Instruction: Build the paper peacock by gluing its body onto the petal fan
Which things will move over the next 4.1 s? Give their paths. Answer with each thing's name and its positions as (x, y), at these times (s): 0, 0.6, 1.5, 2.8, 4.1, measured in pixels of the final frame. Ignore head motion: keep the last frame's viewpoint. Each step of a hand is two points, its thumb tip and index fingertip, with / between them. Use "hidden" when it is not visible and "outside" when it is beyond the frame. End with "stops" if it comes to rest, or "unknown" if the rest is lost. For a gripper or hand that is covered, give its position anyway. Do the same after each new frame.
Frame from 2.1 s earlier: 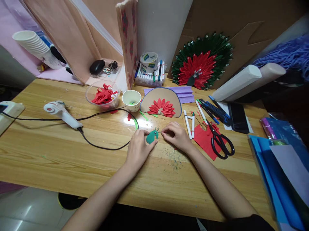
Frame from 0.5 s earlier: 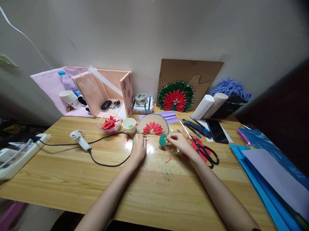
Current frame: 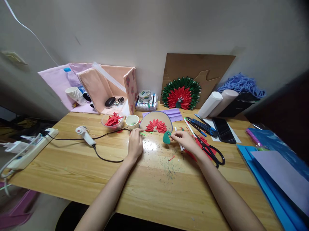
green paper peacock body: (167, 138) (162, 138) (156, 125) (157, 140) hidden
white marker pen: (180, 142) (180, 142) (180, 142) (180, 142) (191, 130)
left hand: (140, 135)/(144, 132) (152, 139)/(154, 143) (144, 134)/(147, 137) (136, 131)/(141, 138) unknown
right hand: (170, 136)/(170, 140) (165, 135)/(165, 138) (158, 123)/(158, 125) (160, 136)/(159, 139) (184, 131)/(180, 133)

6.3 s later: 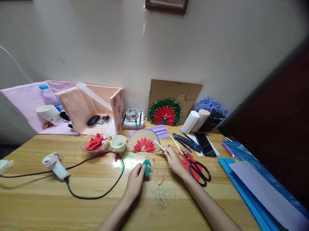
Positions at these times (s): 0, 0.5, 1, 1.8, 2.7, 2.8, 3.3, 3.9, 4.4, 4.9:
green paper peacock body: (147, 167) (147, 166) (147, 166) (145, 173) (138, 182) (137, 182) (124, 175) (135, 181) (127, 186) (127, 186)
white marker pen: (161, 147) (164, 150) (166, 151) (163, 155) stops
left hand: (146, 165)/(148, 172) (145, 165)/(147, 172) (146, 165)/(146, 173) (146, 171)/(144, 176) (139, 179)/(136, 180) (138, 178)/(135, 180) (124, 171)/(124, 172) (135, 178)/(133, 176) (94, 188)/(98, 187) (64, 176)/(65, 175)
right hand: (165, 152)/(161, 152) (169, 156)/(164, 149) (167, 154)/(166, 153) (159, 159)/(156, 160) (150, 164)/(148, 165) (150, 164)/(149, 165) (147, 201)/(140, 179) (155, 178)/(149, 177) (130, 163)/(128, 166) (61, 176)/(64, 167)

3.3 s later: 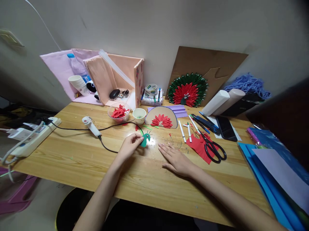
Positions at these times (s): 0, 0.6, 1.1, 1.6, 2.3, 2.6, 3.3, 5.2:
green paper peacock body: (145, 140) (153, 147) (147, 149) (147, 149) (147, 149) (149, 148) (148, 140) (149, 142)
white hot glue gun: (91, 126) (91, 126) (91, 126) (91, 126) (179, 99) (181, 131) (175, 144) (173, 146)
left hand: (145, 137)/(144, 139) (153, 145)/(151, 144) (121, 146)/(123, 146) (97, 135)/(97, 135) (113, 164)/(120, 154) (150, 149)/(146, 146) (149, 140)/(149, 142) (149, 142)/(149, 142)
right hand: (162, 163)/(157, 147) (171, 148)/(165, 147) (150, 132)/(148, 135) (95, 134)/(96, 128) (159, 114)/(158, 110) (175, 140)/(175, 136) (173, 155)/(168, 151) (171, 156)/(170, 158)

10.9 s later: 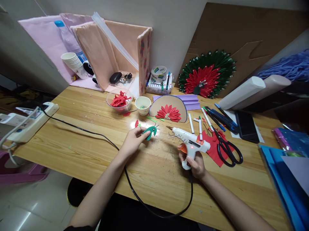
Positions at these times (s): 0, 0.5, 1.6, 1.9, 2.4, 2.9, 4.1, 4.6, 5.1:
green paper peacock body: (150, 132) (137, 127) (105, 121) (115, 126) (117, 127) (120, 129) (94, 135) (61, 141) (102, 120)
white hot glue gun: (191, 144) (191, 133) (178, 129) (150, 131) (165, 123) (160, 128) (134, 107) (80, 107) (77, 108)
left hand: (152, 132)/(151, 132) (139, 126)/(138, 126) (106, 121)/(108, 122) (115, 125)/(117, 125) (118, 127)/(119, 126) (120, 127)/(123, 127) (91, 134)/(98, 133) (55, 139)/(66, 136) (99, 119)/(105, 119)
right hand: (185, 154)/(177, 148) (183, 147)/(176, 138) (170, 139)/(169, 146) (144, 143)/(143, 142) (157, 135)/(155, 132) (156, 140)/(155, 140) (124, 120)/(125, 121) (55, 122)/(60, 117) unknown

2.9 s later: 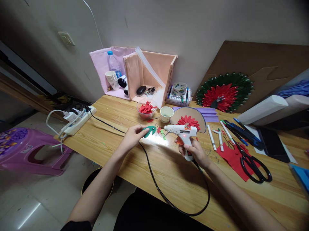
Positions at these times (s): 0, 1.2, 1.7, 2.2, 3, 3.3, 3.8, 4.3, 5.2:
green paper peacock body: (150, 131) (132, 134) (111, 134) (138, 122) (177, 136) (175, 136) (173, 141) (171, 143) (174, 144)
white hot glue gun: (183, 134) (161, 114) (115, 111) stops
left hand: (151, 129)/(151, 130) (131, 132)/(133, 132) (110, 132)/(113, 131) (137, 121)/(139, 122) (180, 133)/(177, 136) (178, 134)/(176, 136) (173, 140)/(173, 140) (173, 143)/(172, 143) (177, 144)/(176, 146)
right hand: (182, 144)/(179, 145) (157, 124)/(154, 125) (98, 121)/(100, 117) unknown

